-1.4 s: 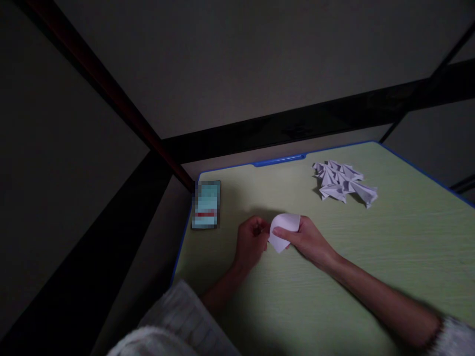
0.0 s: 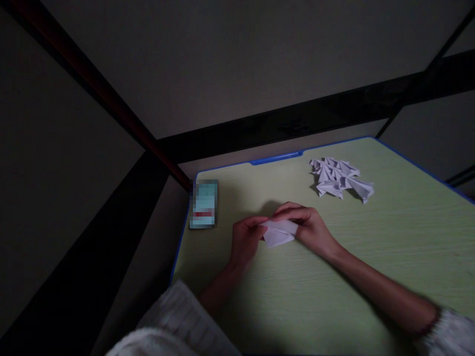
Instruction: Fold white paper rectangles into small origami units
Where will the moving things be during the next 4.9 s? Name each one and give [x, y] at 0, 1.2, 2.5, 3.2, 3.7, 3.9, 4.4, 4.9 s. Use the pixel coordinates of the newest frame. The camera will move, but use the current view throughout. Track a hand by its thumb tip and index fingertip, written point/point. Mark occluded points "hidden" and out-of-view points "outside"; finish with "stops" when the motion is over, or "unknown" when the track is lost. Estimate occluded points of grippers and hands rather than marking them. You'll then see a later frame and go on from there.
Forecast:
white folded origami paper: [279, 232] [280, 231] [283, 234] [273, 232] [269, 228] [272, 227] [270, 225] [271, 233]
left hand: [269, 227]/[271, 220] [275, 230]/[275, 227] [276, 226]/[276, 242] [269, 222]/[268, 237] [265, 221]/[272, 229] [268, 223]/[274, 229] [264, 219]/[268, 216] [271, 222]/[269, 218]
right hand: [278, 226]/[272, 224] [275, 222]/[277, 224] [281, 225]/[277, 225] [279, 232]/[266, 224] [268, 240]/[267, 230] [274, 231]/[266, 230] [275, 221]/[276, 224] [273, 222]/[281, 230]

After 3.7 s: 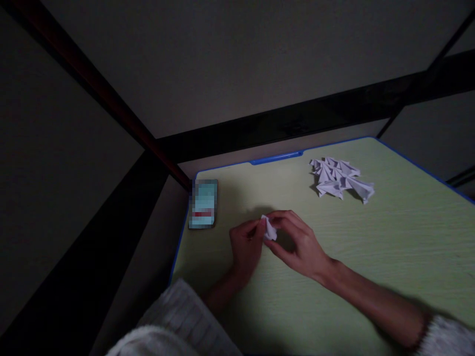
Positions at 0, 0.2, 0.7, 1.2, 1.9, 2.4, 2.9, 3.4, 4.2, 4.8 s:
white folded origami paper: [269, 228] [271, 228] [269, 225] [270, 234] [276, 224] [277, 226] [275, 236] [266, 235] [266, 236] [272, 243]
left hand: [265, 222]/[271, 230] [268, 223]/[274, 229] [263, 219]/[267, 216] [270, 223]/[268, 218] [275, 225]/[273, 227] [272, 221]/[272, 234] [270, 224]/[267, 238] [261, 217]/[259, 229] [262, 217]/[260, 227] [270, 225]/[268, 237]
right hand: [268, 241]/[266, 230] [273, 232]/[265, 231] [274, 222]/[275, 224] [272, 223]/[280, 230] [281, 214]/[285, 211] [274, 223]/[276, 220] [274, 223]/[274, 234] [277, 230]/[271, 215] [276, 237]/[272, 231] [271, 236]/[272, 237]

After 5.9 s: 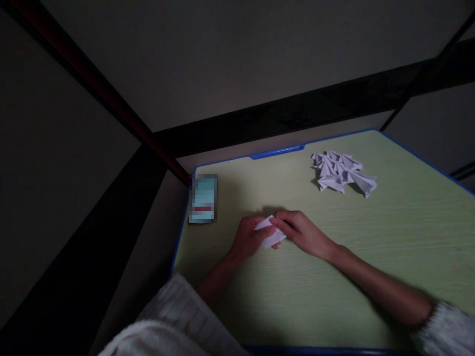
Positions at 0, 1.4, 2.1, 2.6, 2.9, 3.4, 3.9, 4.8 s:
white folded origami paper: [271, 231] [270, 217] [268, 215] [269, 216] [267, 214] [266, 217] [267, 220] [273, 217]
left hand: [279, 227]/[277, 233] [280, 224]/[278, 222] [280, 222]/[277, 219] [276, 216]/[277, 221] [271, 214]/[274, 218] [269, 213]/[274, 218] [272, 218]/[274, 224] [274, 227]/[272, 209]
right hand: [267, 223]/[277, 237] [276, 217]/[282, 208] [276, 218]/[280, 214] [276, 217]/[282, 215] [279, 219]/[271, 218] [281, 227]/[267, 228] [270, 224]/[274, 237] [285, 215]/[284, 218]

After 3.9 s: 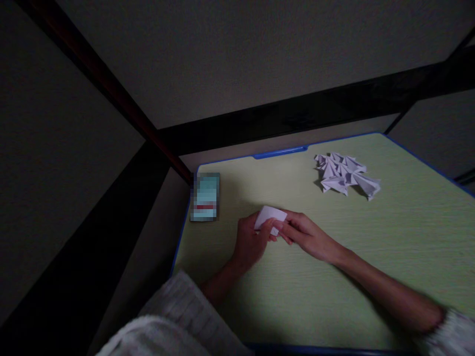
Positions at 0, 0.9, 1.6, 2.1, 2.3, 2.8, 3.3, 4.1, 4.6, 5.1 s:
left hand: [276, 218]/[277, 224] [278, 227]/[276, 208] [278, 220]/[275, 219] [275, 218]/[274, 218] [276, 221]/[275, 222] [277, 224]/[278, 222] [279, 225]/[277, 227] [279, 218]/[278, 216] [278, 220]/[277, 221] [276, 220]/[276, 222]
right hand: [274, 223]/[277, 237] [289, 215]/[289, 218] [279, 218]/[287, 215] [289, 221]/[284, 220] [288, 221]/[287, 223] [288, 227]/[281, 229] [286, 223]/[282, 226] [280, 217]/[283, 221] [277, 220]/[285, 211] [275, 221]/[279, 223]

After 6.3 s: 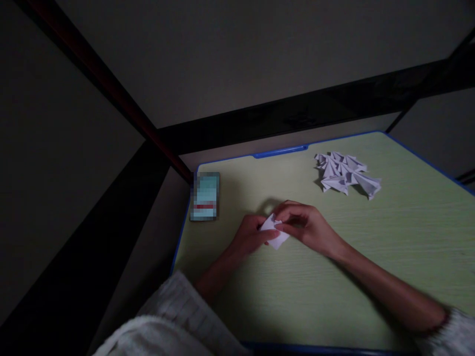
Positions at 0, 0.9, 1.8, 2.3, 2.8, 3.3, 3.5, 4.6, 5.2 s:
white folded origami paper: [275, 232] [277, 234] [277, 234] [268, 223] [273, 226] [269, 218] [270, 220] stops
left hand: [282, 234]/[277, 236] [283, 238]/[278, 241] [281, 233]/[277, 240] [272, 222]/[272, 220] [279, 225]/[276, 228] [273, 218]/[272, 220] [273, 219]/[273, 221] [276, 224]/[273, 231] [275, 219]/[272, 231]
right hand: [275, 226]/[276, 226] [280, 228]/[280, 230] [290, 235]/[287, 249] [273, 222]/[278, 232] [276, 219]/[283, 233] [276, 222]/[275, 218] [279, 219]/[276, 217] [277, 217]/[280, 221] [279, 213]/[282, 219]

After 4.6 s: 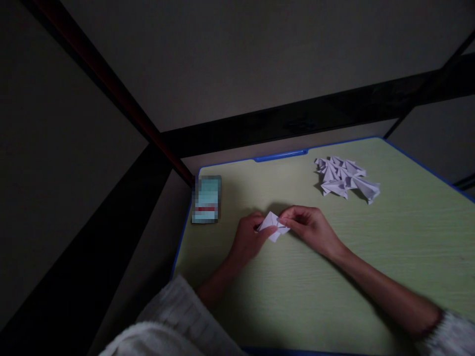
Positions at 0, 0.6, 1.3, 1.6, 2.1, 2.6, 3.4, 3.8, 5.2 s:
white folded origami paper: [273, 226] [272, 225] [267, 220] [269, 220] [269, 221] [270, 229] [270, 231] [273, 227] [273, 224]
left hand: [277, 228]/[274, 234] [276, 222]/[272, 234] [271, 216]/[270, 223] [278, 220]/[279, 222] [277, 225]/[279, 224] [280, 228]/[283, 231] [280, 228]/[278, 233] [283, 230]/[280, 237] [277, 223]/[274, 230]
right hand: [278, 220]/[281, 224] [279, 216]/[283, 223] [275, 217]/[283, 218] [276, 222]/[281, 221] [285, 228]/[275, 232] [286, 235]/[276, 239] [277, 231]/[288, 243] [277, 225]/[285, 236] [280, 227]/[279, 217]

